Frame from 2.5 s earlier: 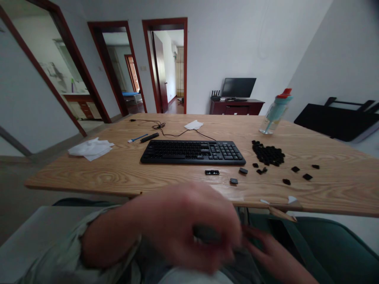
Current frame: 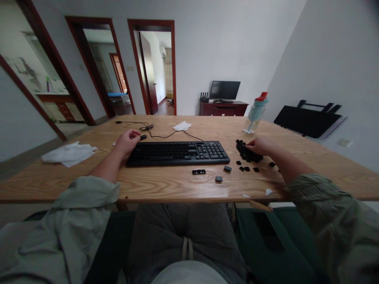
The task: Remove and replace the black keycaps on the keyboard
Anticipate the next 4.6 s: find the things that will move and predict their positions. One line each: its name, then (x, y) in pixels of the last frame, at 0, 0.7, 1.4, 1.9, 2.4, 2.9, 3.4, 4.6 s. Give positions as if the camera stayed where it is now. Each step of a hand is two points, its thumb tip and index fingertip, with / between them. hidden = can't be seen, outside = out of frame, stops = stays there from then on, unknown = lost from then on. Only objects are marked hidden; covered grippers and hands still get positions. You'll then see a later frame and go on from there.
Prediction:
wide black keycap: (219, 179) (219, 179) (219, 179) (219, 179) (219, 179) (219, 179) (218, 181) (177, 155)
small black keycap: hidden hidden (246, 147) (225, 166) (218, 166) (214, 170) stops
right hand: (246, 146)/(247, 150) (243, 146)/(240, 146) (246, 147)/(246, 147) (225, 169)/(226, 165) (219, 168)/(218, 168) (215, 171)/(214, 172) (220, 177)/(215, 175) (178, 157)/(176, 156)

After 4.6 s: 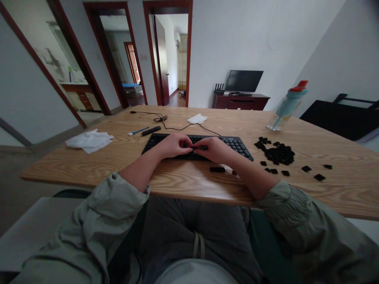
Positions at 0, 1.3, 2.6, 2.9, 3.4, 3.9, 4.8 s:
black-handled prying tool: (151, 131) (151, 131) (151, 131) (151, 131) (151, 131) (151, 131) (203, 139)
left hand: (192, 151)/(192, 148) (189, 153)/(192, 152) (191, 154)/(191, 157) (191, 155)/(193, 157) (191, 159)/(193, 157) (192, 160)/(193, 156) (183, 133)/(184, 132)
right hand: (195, 152)/(192, 151) (197, 154)/(192, 153) (196, 155)/(193, 156) (196, 156)/(193, 156) (210, 140)/(204, 139) (210, 140)/(206, 141) (195, 145)/(190, 136)

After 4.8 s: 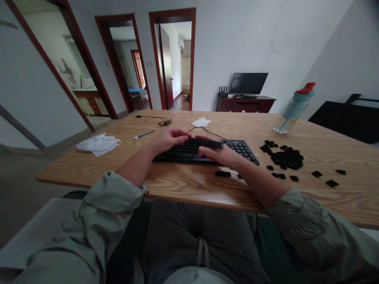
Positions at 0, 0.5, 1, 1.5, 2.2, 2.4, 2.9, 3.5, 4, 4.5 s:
black-handled prying tool: (207, 143) (219, 143) (216, 146) (217, 139) (217, 144) (217, 144) (216, 147) (218, 146) (206, 137) (203, 136)
left hand: (187, 138)/(188, 136) (191, 156)/(192, 155) (193, 161)/(194, 161) (194, 159)/(194, 159) (194, 157)/(194, 160) (194, 157)/(193, 160) (194, 157)/(192, 160) (195, 159)/(194, 159) (202, 153)/(205, 148) (198, 146)/(200, 148)
right hand: (199, 149)/(194, 140) (203, 145)/(201, 150) (198, 149)/(201, 154) (198, 143)/(204, 150) (199, 146)/(202, 154) (199, 146)/(202, 154) (199, 149)/(202, 156) (200, 150)/(203, 154) (200, 150)/(199, 147) (198, 157)/(198, 157)

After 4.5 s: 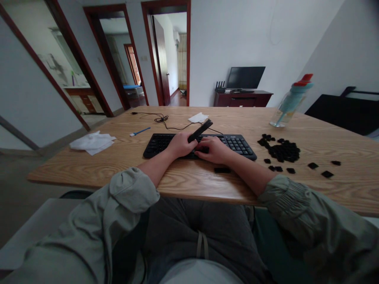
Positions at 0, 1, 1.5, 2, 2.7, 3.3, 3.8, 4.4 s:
black-handled prying tool: (200, 131) (148, 107) (138, 123) hidden hidden hidden hidden hidden
wide black keycap: hidden hidden (268, 183) (265, 163) (219, 135) (218, 136) stops
left hand: (195, 141)/(197, 143) (162, 114)/(162, 113) (143, 129)/(135, 129) unknown
right hand: (196, 153)/(196, 153) (185, 179)/(184, 180) (268, 184)/(258, 181) (265, 165)/(256, 163) (220, 135)/(218, 135) (218, 137)/(218, 139) (220, 136)/(221, 139) (220, 139)/(218, 139)

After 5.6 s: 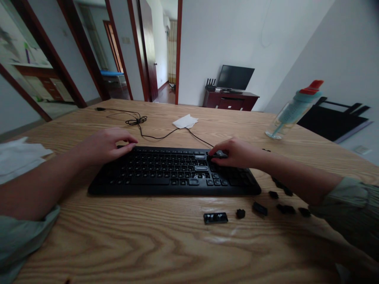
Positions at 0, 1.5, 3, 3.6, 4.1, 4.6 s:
black-handled prying tool: hidden hidden hidden hidden (110, 139) (205, 123)
left hand: (136, 147)/(135, 146) (137, 147)/(135, 147) (139, 149)/(138, 149) (135, 145)/(136, 143) (118, 142)/(118, 136) (213, 128)/(207, 110)
right hand: (214, 161)/(209, 158) (218, 166)/(210, 166) (217, 161)/(205, 157) (208, 156)/(208, 158) (217, 151)/(217, 150) (199, 140)/(198, 139)

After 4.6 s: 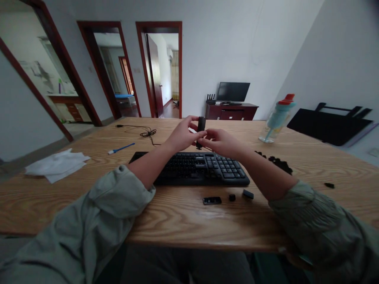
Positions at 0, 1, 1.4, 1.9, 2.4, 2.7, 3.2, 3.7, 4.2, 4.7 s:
black-handled prying tool: (201, 131) (219, 136) (222, 138) (224, 141) (228, 148) (229, 146) (230, 144) (230, 156) (231, 149) (228, 145)
left hand: (206, 134)/(202, 121) (205, 153)/(207, 154) (205, 158)/(207, 159) (207, 158)/(208, 158) (208, 158)/(207, 158) (208, 157)/(208, 157) (207, 158)/(206, 159) stops
right hand: (197, 143)/(197, 143) (209, 140)/(211, 147) (212, 145)/(215, 152) (212, 148)/(213, 152) (214, 153)/(216, 157) (215, 151)/(216, 155) (216, 149)/(216, 155) (216, 159)/(215, 157) (217, 152)/(217, 155) (215, 151)/(215, 156)

